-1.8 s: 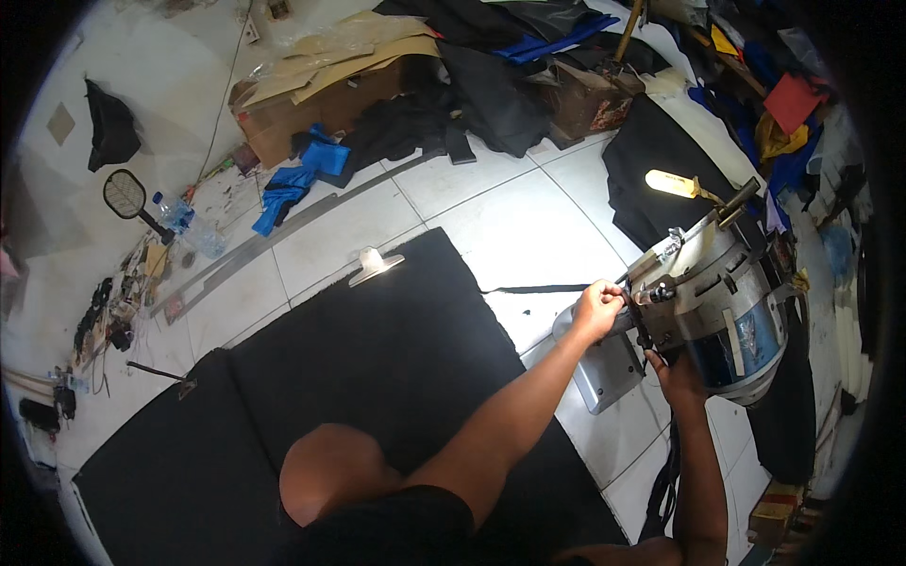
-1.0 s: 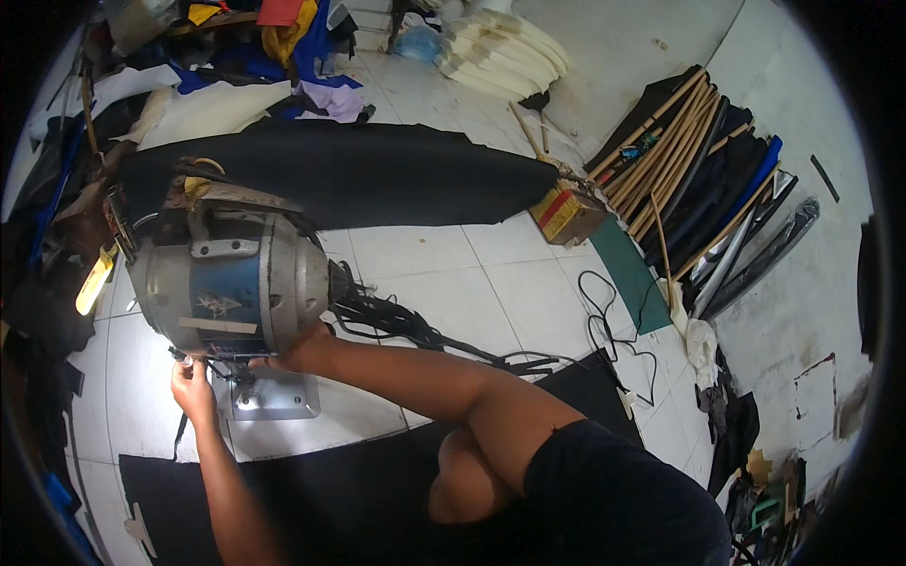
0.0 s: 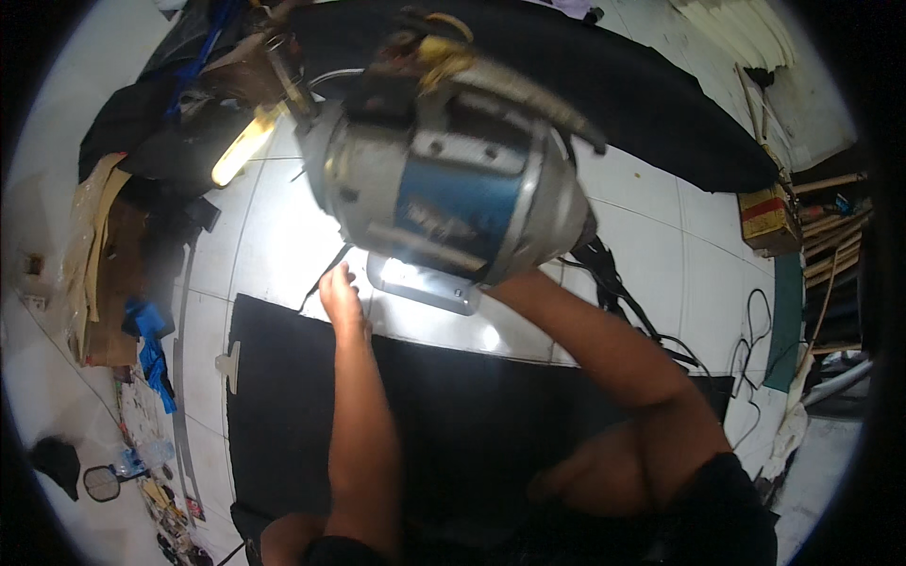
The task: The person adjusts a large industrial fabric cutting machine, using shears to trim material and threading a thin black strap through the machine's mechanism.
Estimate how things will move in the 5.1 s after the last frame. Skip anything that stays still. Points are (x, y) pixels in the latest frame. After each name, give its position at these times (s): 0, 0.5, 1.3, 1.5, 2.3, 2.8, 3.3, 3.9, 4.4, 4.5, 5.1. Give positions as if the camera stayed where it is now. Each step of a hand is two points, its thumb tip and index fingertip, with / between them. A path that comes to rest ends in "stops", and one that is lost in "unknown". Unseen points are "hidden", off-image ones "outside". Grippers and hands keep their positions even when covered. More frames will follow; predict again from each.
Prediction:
large black tailor's shears: hidden hidden hidden hidden (775, 228) (792, 256) (818, 296) (786, 416) (546, 513) outside outside
left hand: (343, 262)/(348, 267) (360, 475)/(350, 487) outside outside unknown
right hand: (450, 251)/(447, 220) (527, 446)/(522, 436) (771, 438)/(770, 433) (795, 369)/(794, 370) (782, 235)/(780, 232) (801, 270)/(803, 266) (829, 316)/(831, 302) (797, 445)/(803, 399) outside/(652, 486) outside/(558, 546) unknown

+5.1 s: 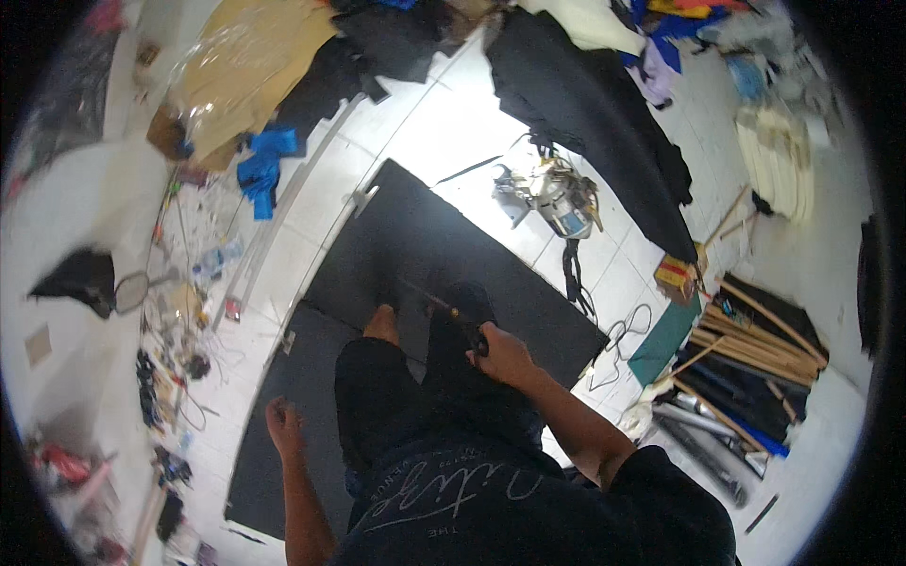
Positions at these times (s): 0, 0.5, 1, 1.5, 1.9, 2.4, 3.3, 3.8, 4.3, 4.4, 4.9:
large black tailor's shears: (454, 313) (471, 326) (467, 246) (464, 236) (465, 210) (477, 219) (489, 217) (492, 217) (485, 228) (485, 228) (492, 215)
left hand: (293, 408)/(287, 400) (371, 383)/(380, 359) (391, 260)/(387, 257) (434, 223)/(443, 213) (437, 228)/(448, 211) (449, 213)/(452, 202) (501, 181)/(497, 180) (500, 181)/(497, 180) (488, 174)/(483, 172) stops
right hand: (471, 354)/(485, 336) (488, 375)/(493, 361) (465, 276)/(480, 276) (455, 255)/(462, 258) (458, 232)/(467, 225) (462, 231)/(471, 234) (480, 233)/(475, 239) (480, 228)/(477, 237) (472, 239)/(472, 247) (472, 240)/(472, 248) (481, 227)/(480, 236)

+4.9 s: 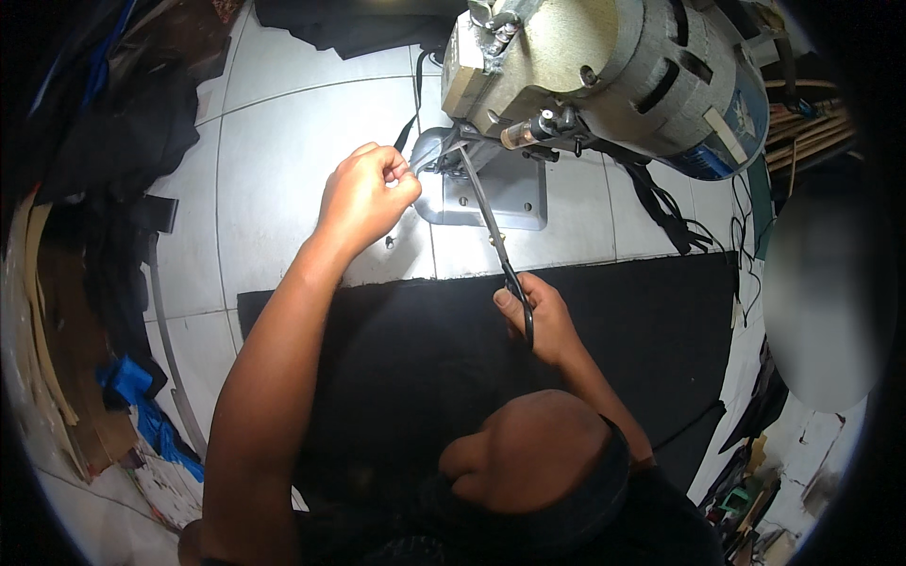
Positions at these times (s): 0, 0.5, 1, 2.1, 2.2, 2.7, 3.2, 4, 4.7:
large black tailor's shears: (500, 246) (502, 274) (521, 308) stops
worn dark sharpening belt: (432, 161) (349, 198) (178, 287) hidden hidden hidden hidden hidden hidden
small blue carton: hidden hidden hidden hidden hidden hidden (91, 443) (91, 443) (71, 456)
tan paper patterns with clear plastic wrap: (31, 311) (31, 311) (31, 311) (31, 311) (31, 311) (31, 311) (51, 381) (49, 305) (39, 266)
left hand: (407, 180)/(395, 181) (338, 201)/(330, 201) (176, 302)/(173, 301) (160, 418)/(168, 431) (174, 442)/(183, 447) (167, 434)/(155, 435) (168, 425)/(160, 430) stops
right hand: (496, 293)/(508, 305) (490, 324)/(511, 323) (522, 307)/(532, 297) unknown

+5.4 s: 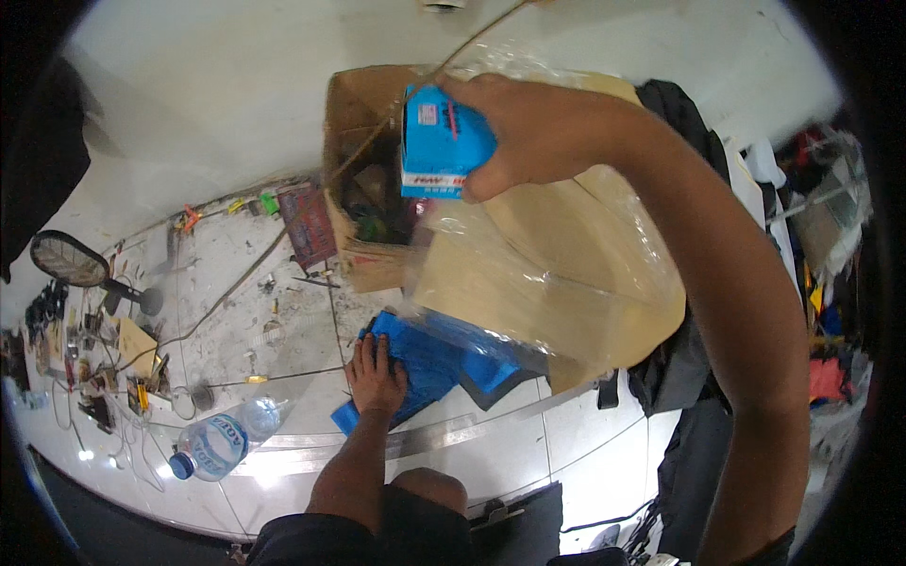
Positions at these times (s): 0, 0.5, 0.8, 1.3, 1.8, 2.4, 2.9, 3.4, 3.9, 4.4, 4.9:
small blue carton: (443, 143) (679, 465) (619, 533) (657, 524) (671, 529) (650, 539) (658, 530) (654, 528) (656, 526) (651, 527) (642, 496)
tan paper patterns with clear plastic wrap: (552, 255) (714, 438) stops
left hand: (398, 365)/(382, 338) (384, 348)/(370, 323) (370, 337)/(359, 315) (655, 516)/(646, 489) (690, 510)/(674, 495) (659, 522)/(653, 501) (651, 525)/(665, 491) (648, 526)/(657, 493) (645, 519)/(656, 486) (645, 512)/(644, 485) (647, 489)/(640, 465)
right hand: (486, 197)/(452, 88) (664, 499)/(707, 422) (608, 556)/(635, 509) (636, 541)/(663, 498) (668, 536)/(673, 519) (649, 547)/(669, 527) (649, 540)/(670, 520) (641, 541)/(666, 519) (647, 543)/(679, 517) (661, 535)/(667, 530) (660, 535)/(657, 527)

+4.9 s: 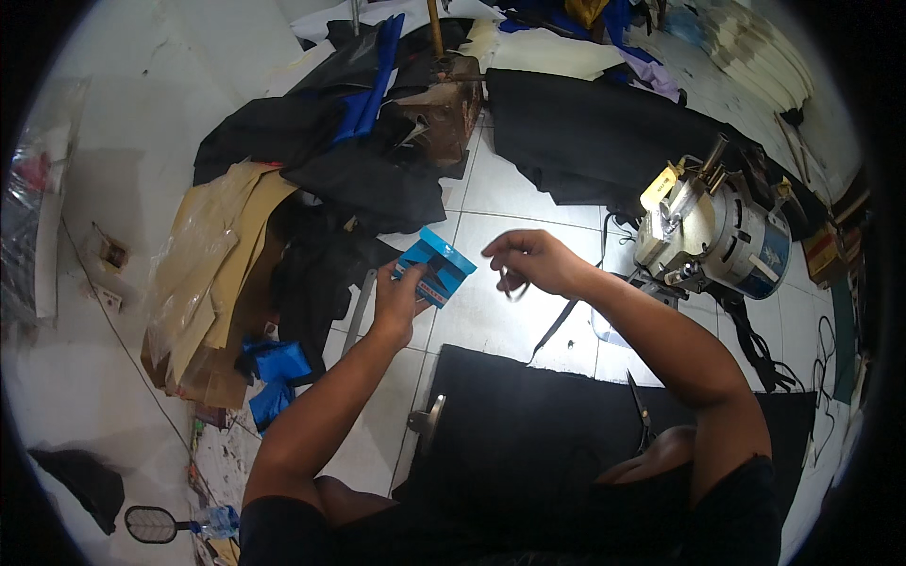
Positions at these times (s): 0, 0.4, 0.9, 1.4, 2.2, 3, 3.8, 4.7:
small blue carton: (432, 272) (442, 275) (450, 258) (452, 270) (436, 278) (437, 277) (469, 285) (473, 280)
new sharpening belt loops: (515, 284) (492, 319) hidden hidden (463, 327) hidden hidden (503, 312)
left hand: (419, 266)/(406, 264) (434, 276)/(419, 264) (429, 280)/(415, 268) (427, 277)/(419, 267) (426, 280)/(411, 275) (427, 282)/(409, 273) (462, 297)/(438, 276) (461, 292)/(445, 272)
right hand: (502, 254)/(489, 256) (470, 289)/(463, 285) (451, 288)/(476, 285) (450, 282)/(458, 286) (445, 289)/(446, 300) (462, 297)/(467, 285) (465, 284)/(478, 273) (476, 293)/(473, 262)

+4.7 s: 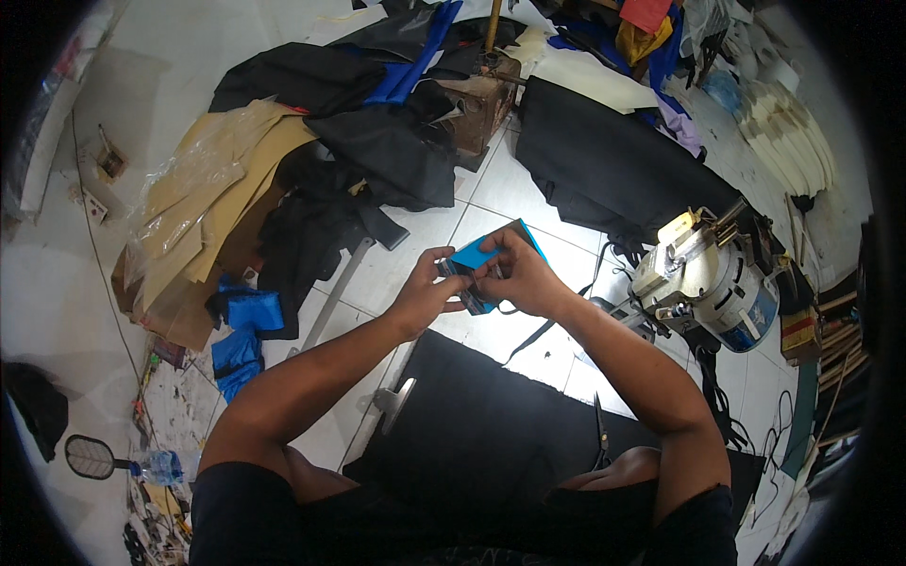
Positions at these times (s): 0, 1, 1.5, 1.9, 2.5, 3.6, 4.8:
small blue carton: (481, 269) (484, 269) (485, 271) (475, 275) (438, 267) (468, 278) (466, 272)
new sharpening belt loops: (507, 306) (497, 309) (498, 312) (502, 305) (507, 347) (477, 406) (477, 406)
left hand: (467, 278)/(452, 255) (476, 278)/(458, 251) (472, 282)/(458, 250) (466, 286)/(452, 252) (430, 272)/(418, 253) (451, 284)/(439, 256) (438, 257)/(452, 252)
right hand: (483, 282)/(485, 251) (491, 273)/(488, 245) (488, 277)/(484, 229) (499, 261)/(494, 242) (491, 334)/(474, 332) (480, 304)/(484, 280) (482, 299)/(482, 250)

